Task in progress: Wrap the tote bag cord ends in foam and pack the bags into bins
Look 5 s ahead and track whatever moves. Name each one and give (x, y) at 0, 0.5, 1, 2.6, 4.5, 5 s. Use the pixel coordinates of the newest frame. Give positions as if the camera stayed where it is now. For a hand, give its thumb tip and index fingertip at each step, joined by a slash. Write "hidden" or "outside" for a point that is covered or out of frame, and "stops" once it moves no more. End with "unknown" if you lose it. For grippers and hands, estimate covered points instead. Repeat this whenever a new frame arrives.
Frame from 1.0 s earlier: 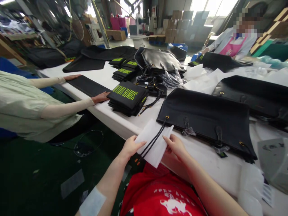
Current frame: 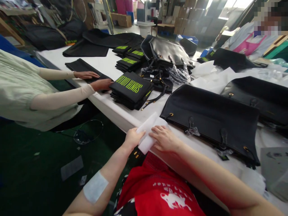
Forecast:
white foam sheet: (149, 131) (148, 132) (146, 132) (170, 143) (156, 139) (157, 139)
black cords with gold tips: (137, 153) (136, 151) hidden (157, 166) hidden hidden
left hand: (145, 132)/(144, 132) (138, 127)/(137, 122) (150, 146)/(150, 144) (169, 135)/(165, 128) (168, 133)/(168, 130) (166, 136)/(166, 130)
right hand: (154, 145)/(151, 137) (155, 144)/(154, 139) (158, 143)/(156, 134) (169, 135)/(167, 133) (167, 121)/(167, 130) (174, 117)/(167, 127)

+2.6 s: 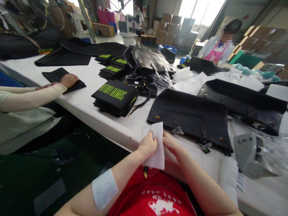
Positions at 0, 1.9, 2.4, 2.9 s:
white foam sheet: (157, 145) (143, 143) (145, 143) (146, 147)
right hand: (156, 137)/(155, 136) (154, 124)/(154, 133) (160, 119)/(154, 130) (154, 125)/(158, 128)

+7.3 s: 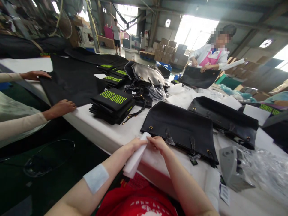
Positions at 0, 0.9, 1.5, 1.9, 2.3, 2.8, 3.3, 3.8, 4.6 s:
white foam sheet: (137, 156) (138, 150) (137, 154) (136, 152) (135, 149) (132, 146) (132, 146) (134, 146) (136, 144)
black cords with gold tips: hidden (131, 171) (126, 175) (121, 170) (120, 169) (118, 168) (117, 168) (121, 169) (124, 167)
right hand: (147, 136)/(152, 143) (153, 136)/(152, 141) (151, 140)/(147, 133) (140, 153)/(139, 161) (132, 155)/(130, 166) (131, 168)/(122, 161) (130, 163)/(124, 155) (131, 163)/(124, 156) (134, 160)/(130, 156)

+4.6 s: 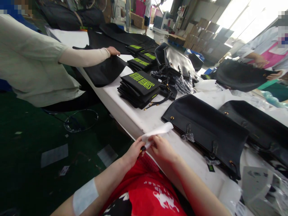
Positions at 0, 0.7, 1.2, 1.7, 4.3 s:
white foam sheet: (157, 132) (160, 134) (160, 135) (159, 134) (162, 135)
black cords with gold tips: (143, 149) (145, 149) (143, 144) (143, 151) (150, 151)
left hand: (146, 143)/(148, 139) (146, 144)/(149, 138) (146, 141)/(147, 140) (150, 142)/(148, 141) (161, 148)/(158, 149)
right hand: (153, 146)/(149, 141) (157, 136)/(157, 146) (154, 141)/(152, 146) (152, 140)/(152, 145) outside

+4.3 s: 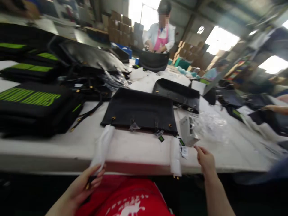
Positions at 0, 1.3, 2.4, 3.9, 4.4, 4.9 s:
white foam sheet: (102, 150) (101, 150) (102, 150) (98, 154) (99, 155) (100, 158)
black cords with gold tips: (90, 181) (97, 185) (96, 182) (94, 188) (98, 191) (103, 192)
left hand: (106, 164)/(105, 168) (106, 169)/(109, 167) (99, 162)/(105, 169) (84, 170)/(97, 172) (86, 172)/(99, 178) (95, 172)/(106, 181)

